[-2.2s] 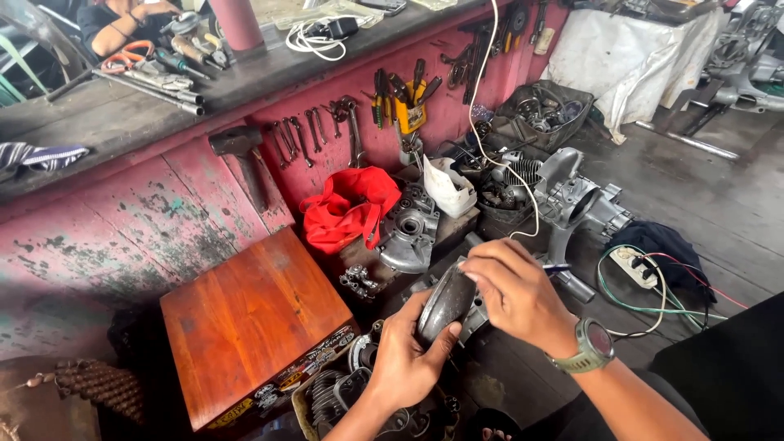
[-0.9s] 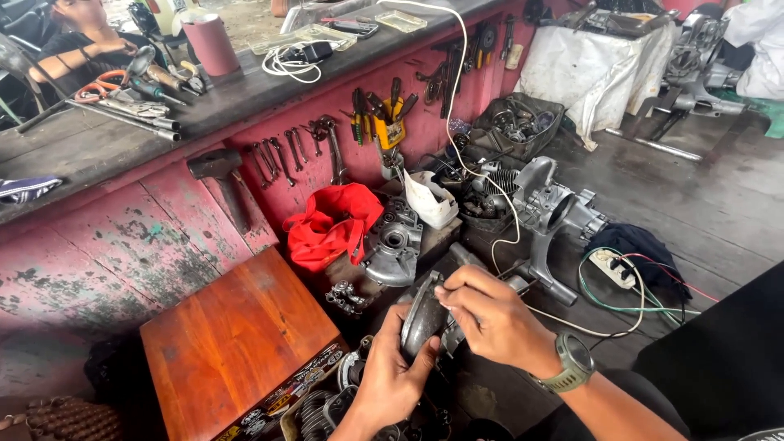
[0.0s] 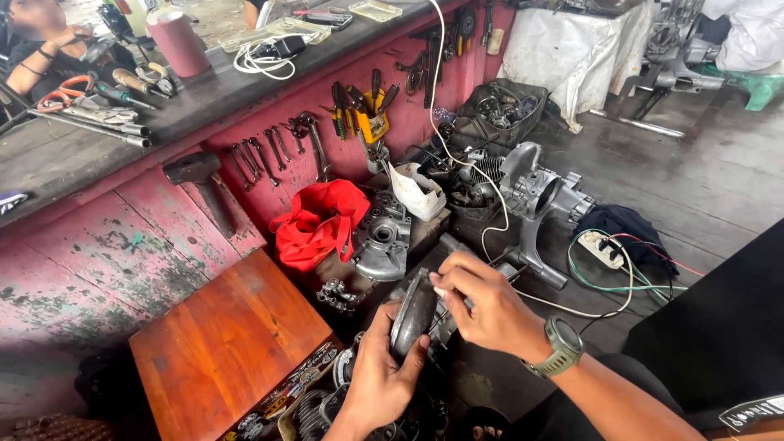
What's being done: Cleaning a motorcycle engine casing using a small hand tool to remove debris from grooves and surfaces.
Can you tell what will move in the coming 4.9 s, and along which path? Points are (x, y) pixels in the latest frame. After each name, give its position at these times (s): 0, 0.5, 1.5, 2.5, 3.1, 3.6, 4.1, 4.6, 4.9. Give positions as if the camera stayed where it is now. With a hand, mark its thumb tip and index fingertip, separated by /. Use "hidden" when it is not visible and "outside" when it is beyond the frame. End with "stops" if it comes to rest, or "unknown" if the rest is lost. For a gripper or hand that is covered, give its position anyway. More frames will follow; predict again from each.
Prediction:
small blue-handled brush: (439, 287) (438, 298) (439, 296) (435, 311) (435, 312) (437, 316) (444, 293) stops
right hand: (432, 294)/(441, 301) (437, 303)/(445, 312) (438, 306)/(448, 316) (437, 308)/(445, 317) (438, 309)/(444, 318) (440, 317)/(444, 321) (441, 307)/(449, 312) (439, 306)/(448, 314) (437, 309)/(443, 315)

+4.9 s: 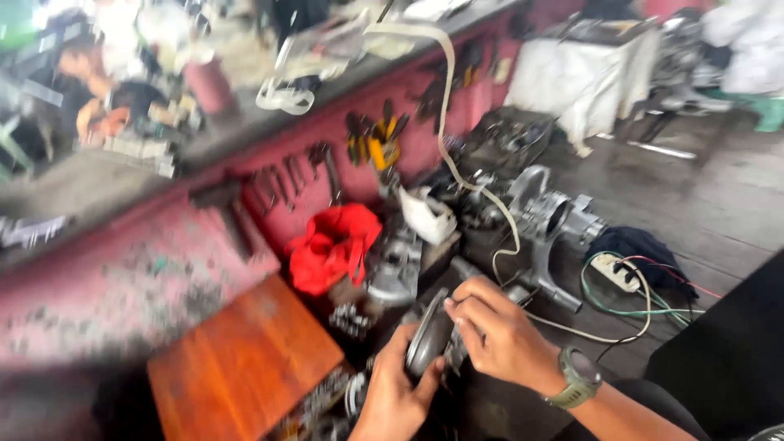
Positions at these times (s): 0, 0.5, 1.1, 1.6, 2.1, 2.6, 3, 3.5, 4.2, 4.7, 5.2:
grey metal engine casing: (432, 336) (432, 329) (434, 327) (423, 323) (422, 322) (427, 325) (431, 324) (436, 320) (438, 325) (440, 328) (445, 337)
small blue-handled brush: (454, 304) (452, 302) (459, 294) (442, 303) (434, 317) (446, 304) (494, 304) (504, 273) (477, 288) (494, 280) (480, 292)
left hand: (442, 356)/(433, 327) (443, 350)/(436, 324) (444, 349)/(436, 318) (437, 342)/(428, 315) (437, 340)/(429, 313) (441, 344)/(433, 315) (443, 345)/(435, 314) (441, 346)/(434, 319) (447, 351)/(440, 328) (447, 356)/(441, 332) (448, 370)/(450, 313)
right hand: (450, 318)/(455, 325) (451, 315)/(460, 323) (451, 309)/(460, 317) (441, 310)/(450, 318) (436, 317)/(447, 327) (445, 313)/(454, 321) (449, 310)/(458, 314) (496, 281)/(496, 277) (462, 304)/(469, 309) (469, 296)/(469, 300) (462, 297)/(475, 308)

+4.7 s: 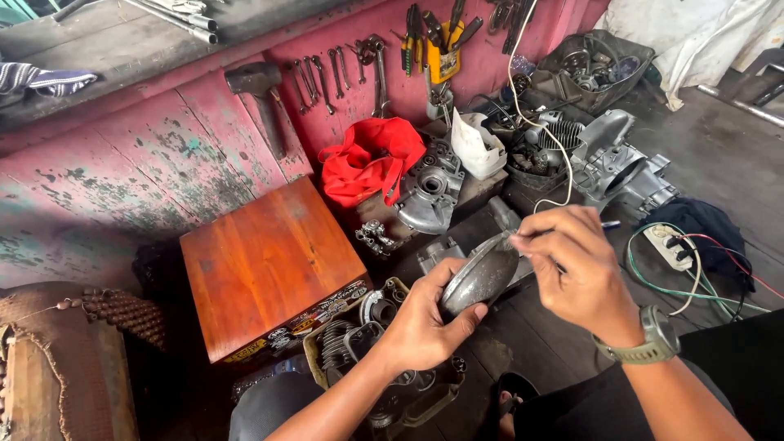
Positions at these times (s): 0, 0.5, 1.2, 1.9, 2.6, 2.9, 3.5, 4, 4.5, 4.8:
grey metal engine casing: (481, 277) (485, 288) (484, 284) (475, 292) (487, 293) (478, 296) (476, 290) (475, 284) stops
small blue-handled brush: (559, 235) (536, 246) (553, 228) (532, 241) (551, 238) (534, 242) (536, 236) (531, 240) (533, 248) (539, 243)
left hand: (484, 308)/(482, 281) (483, 322)/(495, 263) (480, 320)/(496, 265) (482, 314)/(496, 264) (473, 297)/(488, 260) (469, 289)/(483, 251) (468, 298)/(483, 251) (465, 297)/(479, 249) stops
right hand: (524, 249)/(521, 253) (513, 248)/(526, 263) (513, 250)/(512, 269) (486, 272)/(495, 279) (500, 260)/(509, 273) (497, 264)/(492, 284) (504, 260)/(496, 281) (502, 273)/(495, 289) (496, 284)/(493, 296) (504, 276)/(498, 290)

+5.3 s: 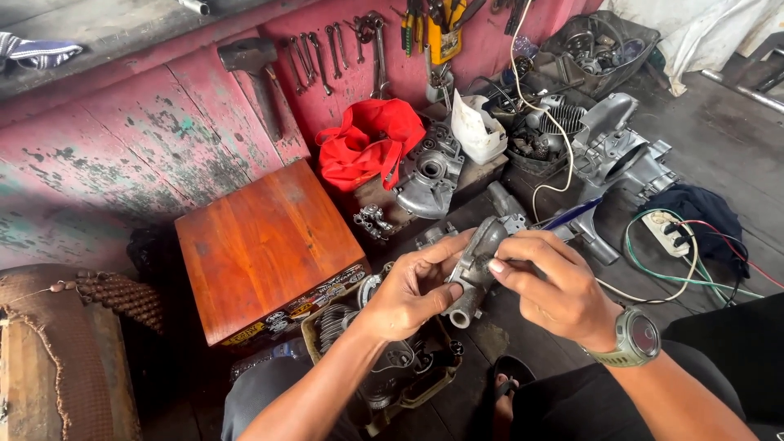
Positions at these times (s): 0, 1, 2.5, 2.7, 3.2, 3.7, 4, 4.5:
small blue-handled brush: (546, 228) (560, 217) (550, 225) (539, 235) (547, 232) (557, 225) (553, 234) (548, 250)
left hand: (465, 294)/(478, 236) (457, 297)/(475, 240) (461, 299)/(477, 245) (461, 296)/(476, 240) (461, 295)/(479, 239) (460, 292)/(483, 241) (464, 288)/(479, 239) (468, 270)/(472, 234)
right hand: (506, 260)/(499, 279) (508, 254)/(502, 267) (510, 255)/(499, 270) (502, 270)/(492, 283) (508, 266)/(496, 278) (503, 256)/(511, 262) (504, 255)/(495, 258) (504, 258)/(490, 262)

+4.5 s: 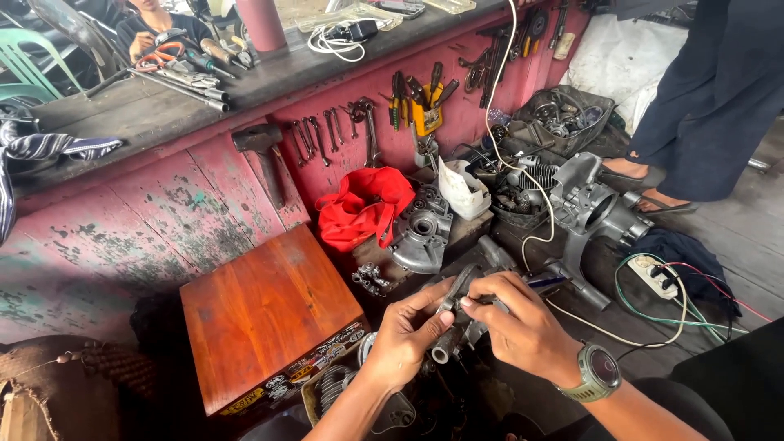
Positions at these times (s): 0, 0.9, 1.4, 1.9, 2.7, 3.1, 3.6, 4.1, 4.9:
small blue-handled brush: (522, 289) (516, 306) (516, 304) (537, 307) (536, 315) (533, 318) (534, 319) (528, 319) (522, 323)
left hand: (453, 312)/(456, 279) (447, 328)/(454, 308) (457, 318)/(462, 294) (460, 317)/(465, 294) stops
right hand: (485, 299)/(472, 303) (487, 308)/(475, 304) (489, 305)/(485, 303) (491, 303)/(493, 305) (484, 306)/(489, 312) (489, 309)/(483, 304) (483, 308)/(485, 309) (488, 311)/(485, 304) (485, 316)/(473, 301)

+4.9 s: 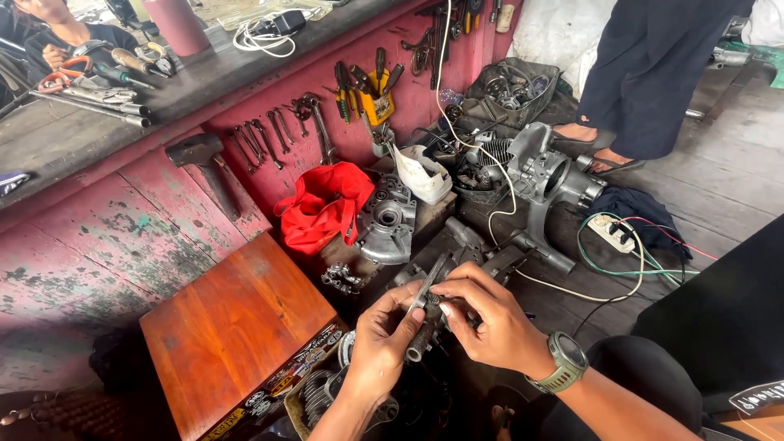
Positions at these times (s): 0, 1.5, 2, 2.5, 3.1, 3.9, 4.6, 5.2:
grey metal engine casing: (429, 309) (431, 311) (436, 316) (437, 316) (443, 320) (439, 312) (443, 311) (450, 306)
small blue-handled brush: (483, 309) (497, 278) (496, 280) (492, 280) (504, 280) (493, 275) (500, 274) (514, 262)
left hand: (423, 310)/(429, 289) (423, 308)/(431, 296) (419, 303)/(433, 298) (455, 354)/(437, 299) (454, 359)/(441, 301) (447, 354)/(436, 294) (447, 357)/(444, 296) (445, 353)/(441, 289)
right hand: (445, 307)/(432, 293) (453, 296)/(439, 288) (451, 293)/(438, 286) (455, 296)/(439, 285) (459, 294)/(443, 285) (460, 297)/(448, 288) (463, 294)/(452, 286) (464, 286)/(455, 284)

